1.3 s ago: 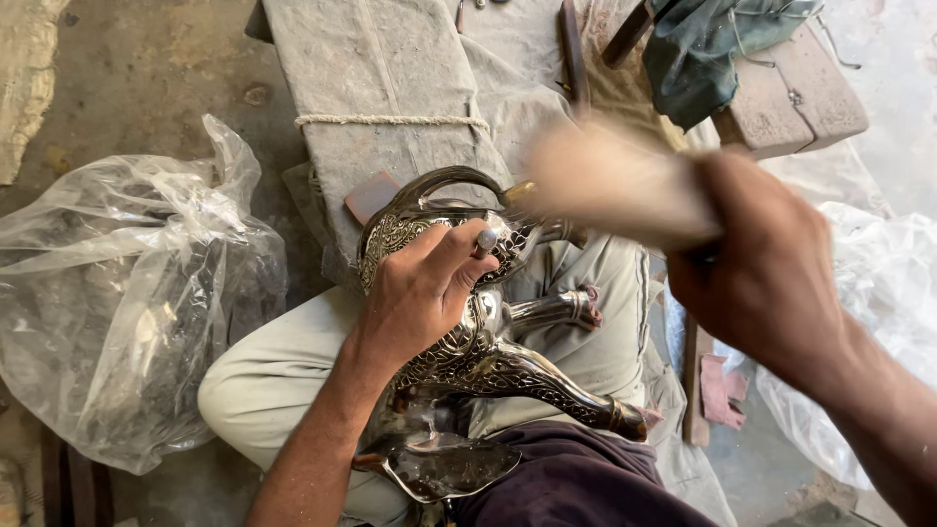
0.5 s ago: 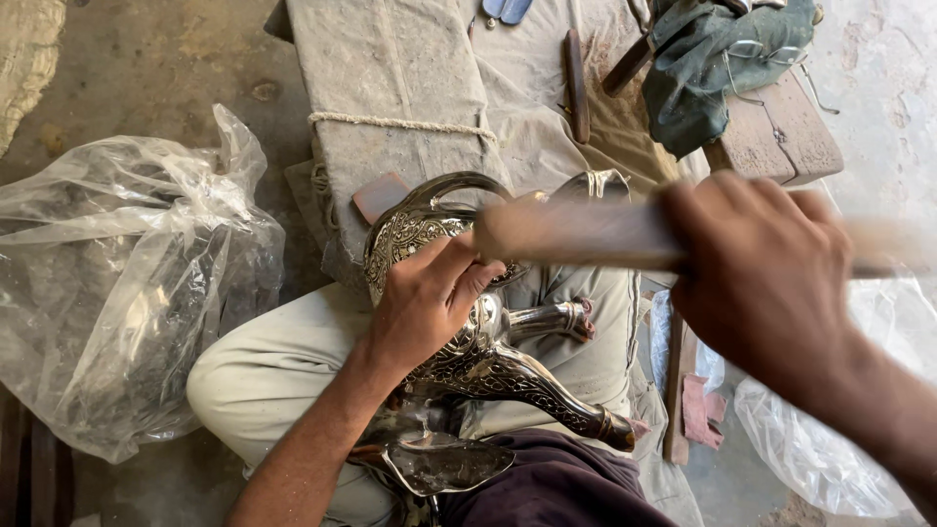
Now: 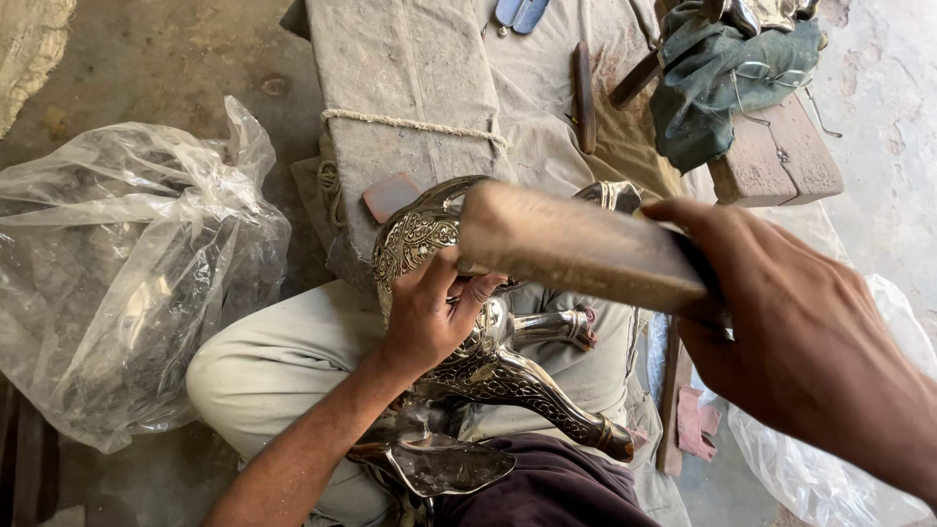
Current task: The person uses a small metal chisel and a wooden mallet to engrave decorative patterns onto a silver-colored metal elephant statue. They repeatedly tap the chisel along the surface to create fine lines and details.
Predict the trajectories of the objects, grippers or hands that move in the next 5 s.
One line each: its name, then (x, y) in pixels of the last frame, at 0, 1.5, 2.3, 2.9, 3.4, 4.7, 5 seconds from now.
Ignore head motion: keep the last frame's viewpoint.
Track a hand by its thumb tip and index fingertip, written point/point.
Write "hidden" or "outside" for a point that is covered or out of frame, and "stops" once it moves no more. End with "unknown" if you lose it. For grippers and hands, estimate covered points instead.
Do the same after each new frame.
wooden mallet stick: (644, 266) (629, 243) (629, 258) (741, 270) (790, 228) (730, 230) (729, 213)
small metal chisel: (458, 281) hidden hidden (455, 239) (539, 237) (546, 229) (535, 234)
left hand: (496, 278)/(480, 262) (491, 283)/(478, 261) (493, 293)/(481, 268) (480, 254)/(472, 233) (540, 262)/(542, 224) (541, 258)/(551, 215) (537, 257)/(528, 229)
right hand: (694, 304)/(672, 212) (670, 239)/(651, 207) (645, 249)/(639, 185) (703, 320)/(735, 313) (713, 298)/(759, 246) (726, 272)/(734, 229) (709, 273)/(727, 246)

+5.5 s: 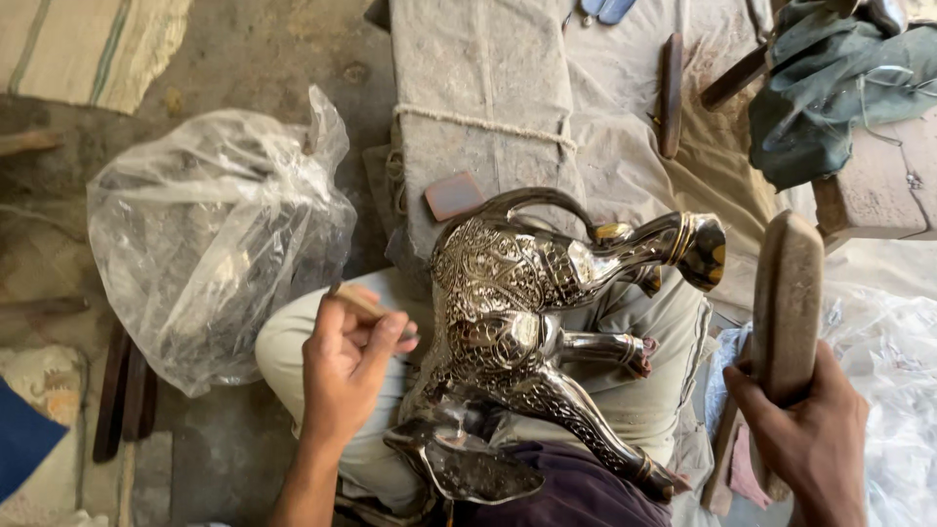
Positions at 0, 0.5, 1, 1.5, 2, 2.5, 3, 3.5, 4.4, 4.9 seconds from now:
wooden mallet stick: (786, 337) (784, 257) (676, 205) (605, 148) (644, 181) (795, 241) (753, 218) outside (758, 336) (763, 460)
small metal chisel: (373, 312) (509, 244) (489, 253) (490, 227) (475, 261) (395, 307) (341, 365) (479, 356) (519, 348) (532, 345)
engraved silver elephant statue: (501, 334) (501, 334) (501, 334) (501, 334) (501, 334) (501, 334) (480, 326) (527, 164) (476, 245) (492, 255)
left hand: (398, 312)/(384, 296) (533, 264)/(512, 249) (518, 254)/(512, 241) (513, 240)/(498, 241) (508, 241)/(500, 231) (421, 320)/(415, 317) (354, 368)/(353, 358) (517, 365)/(494, 348) (543, 355)/(523, 332) (554, 354)/(548, 335)
right hand: (734, 372)/(764, 348) (748, 318)/(804, 265) (698, 212)/(694, 149) (670, 184)/(668, 127) (661, 182)/(643, 132) (738, 297)/(764, 259) (680, 267)/(684, 232) outside unknown

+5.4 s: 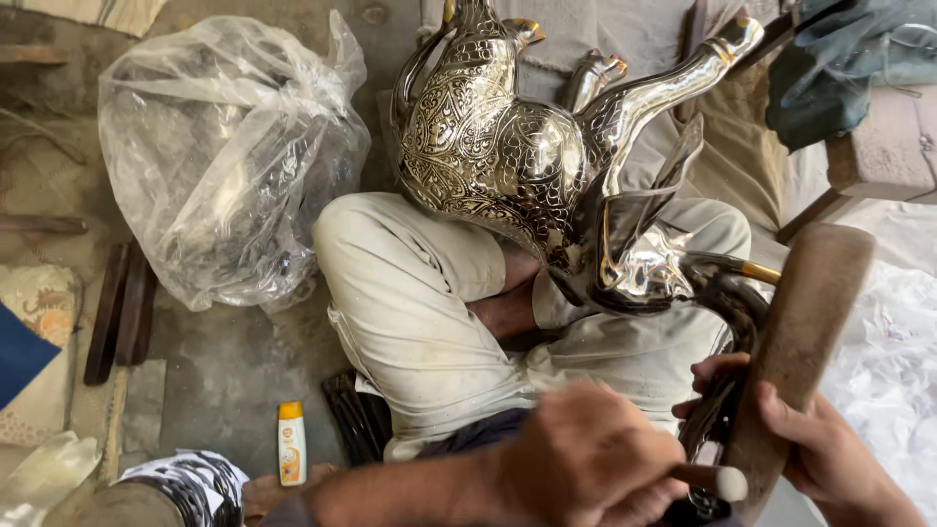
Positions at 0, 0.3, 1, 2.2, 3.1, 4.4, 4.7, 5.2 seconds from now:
wooden mallet stick: (791, 366) (770, 366) (713, 401) (721, 132) (622, 109) (569, 56) (624, 108) (642, 119)
small metal chisel: (703, 479) (636, 425) (467, 289) (441, 150) (437, 143) (431, 142) (430, 152) (420, 131)
engraved silver elephant statue: (545, 168) (538, 164) (557, 226) (516, 240) stops
left hand: (661, 472)/(663, 445) outside (473, 310)/(471, 300) (449, 181)/(439, 130) (453, 175)/(433, 138) (451, 167)/(425, 154) (450, 167)/(426, 148) (452, 151)/(436, 114)
right hand: (765, 388)/(712, 372) (737, 376)/(701, 368) (672, 425)/(683, 410) (692, 220)/(708, 161) (628, 131)/(624, 74) (615, 100)/(611, 32) (618, 115)/(603, 60) (670, 159)/(676, 98)

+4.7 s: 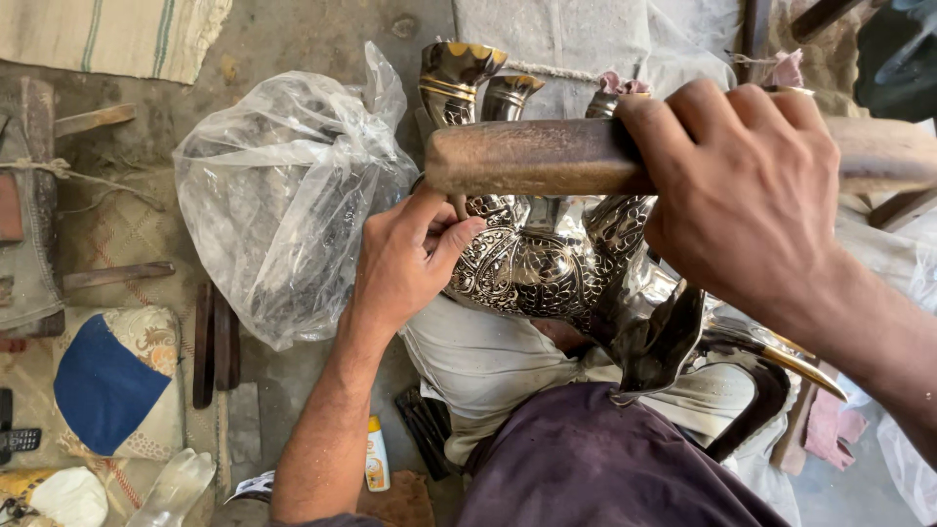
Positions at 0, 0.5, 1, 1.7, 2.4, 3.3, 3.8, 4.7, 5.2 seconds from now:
wooden mallet stick: (674, 157) (698, 156) (721, 159) (741, 190) (739, 129) (755, 162) (733, 215) (730, 216) (795, 141)
small metal chisel: (460, 209) (446, 197) (519, 205) (502, 230) (528, 206) (571, 201) (559, 216) (562, 207) (540, 206)
left hand: (482, 223)/(456, 205) (481, 211)/(461, 176) (549, 214)/(537, 186) (545, 220)/(535, 194) (549, 220)/(542, 198) (575, 228)/(577, 193) (570, 232)/(571, 196) (567, 223)/(572, 183) (555, 229)/(554, 189)
right hand: (666, 163)/(646, 104) (734, 199)/(741, 131) (742, 179)/(757, 150) (721, 185)/(732, 161) (724, 186)/(736, 155) (754, 201)/(766, 157) (723, 226)/(735, 189) (736, 226)/(744, 191) (746, 206)/(778, 155)

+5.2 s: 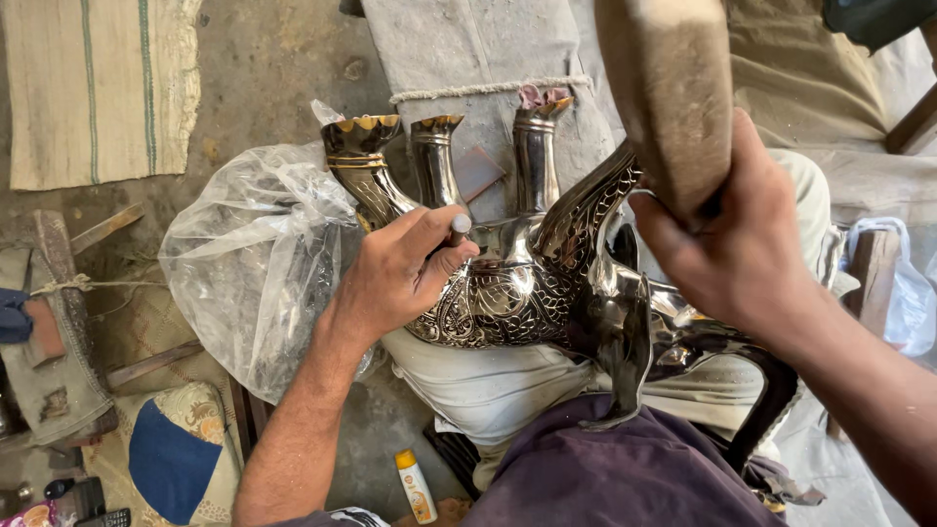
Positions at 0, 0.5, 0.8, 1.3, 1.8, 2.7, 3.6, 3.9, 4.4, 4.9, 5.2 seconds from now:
wooden mallet stick: (674, 117) (674, 193) (700, 174) (616, 160) (653, 185) (622, 139) (648, 192) (568, 211) (516, 226) (615, 185) (589, 195)
small metal chisel: (455, 234) (449, 224) (459, 242) (463, 234) (432, 265) (459, 226) hidden hidden hidden hidden hidden
left hand: (476, 252)/(465, 215) (473, 235)/(463, 211) (481, 252)/(466, 229) (485, 255)/(475, 224) (480, 253)/(470, 225) (472, 245)/(468, 210) (447, 273)/(424, 258) (437, 285)/(435, 270) (432, 281)/(428, 263) (441, 273)/(423, 265) (443, 275)/(428, 263)
right hand: (646, 192)/(660, 135) (684, 205)/(660, 142) (683, 175)/(671, 119) (661, 196)/(642, 142) (654, 192)/(637, 148) (650, 194)/(651, 147) (611, 162)/(613, 133) (583, 208)/(559, 152) (559, 214)/(556, 168) (569, 196)/(562, 160) (569, 205)/(553, 157)

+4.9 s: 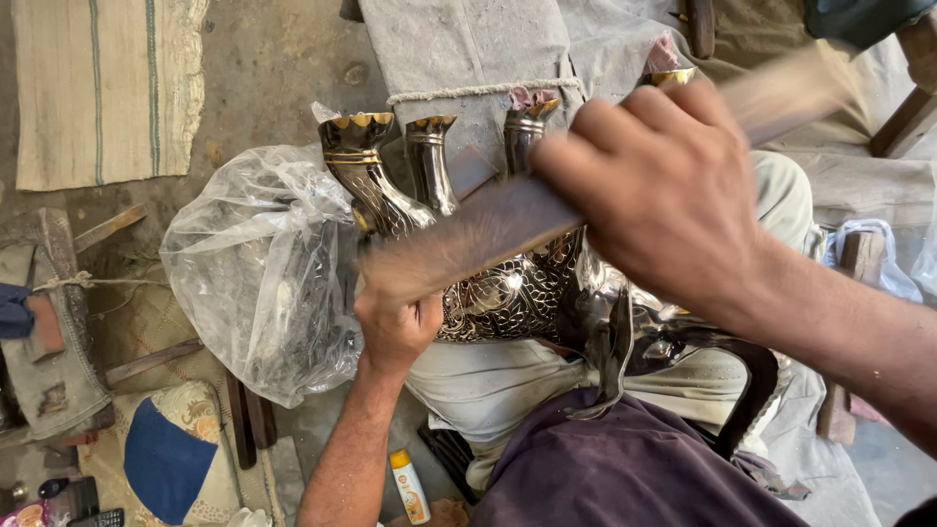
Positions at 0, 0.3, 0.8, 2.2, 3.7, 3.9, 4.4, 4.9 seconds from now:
wooden mallet stick: (608, 179) (582, 188) (514, 192) (601, 158) (634, 174) (634, 169) (619, 164) (597, 161)
small metal chisel: hidden hidden (415, 286) (430, 240) (426, 286) (424, 285) (427, 275) (428, 291)
left hand: (437, 267)/(420, 259) (440, 269)/(425, 256) (438, 269)/(428, 257) (454, 251)/(441, 231) (460, 255)/(441, 242) (457, 256)/(441, 242) (457, 260)/(442, 244) (455, 257)/(437, 256)
right hand: (563, 189)/(557, 154) (563, 198)/(548, 150) (567, 195)/(550, 145) (619, 171)/(601, 132) (594, 180)/(591, 142) (597, 181)/(597, 147) (583, 172)/(578, 138) (531, 179)/(529, 142)

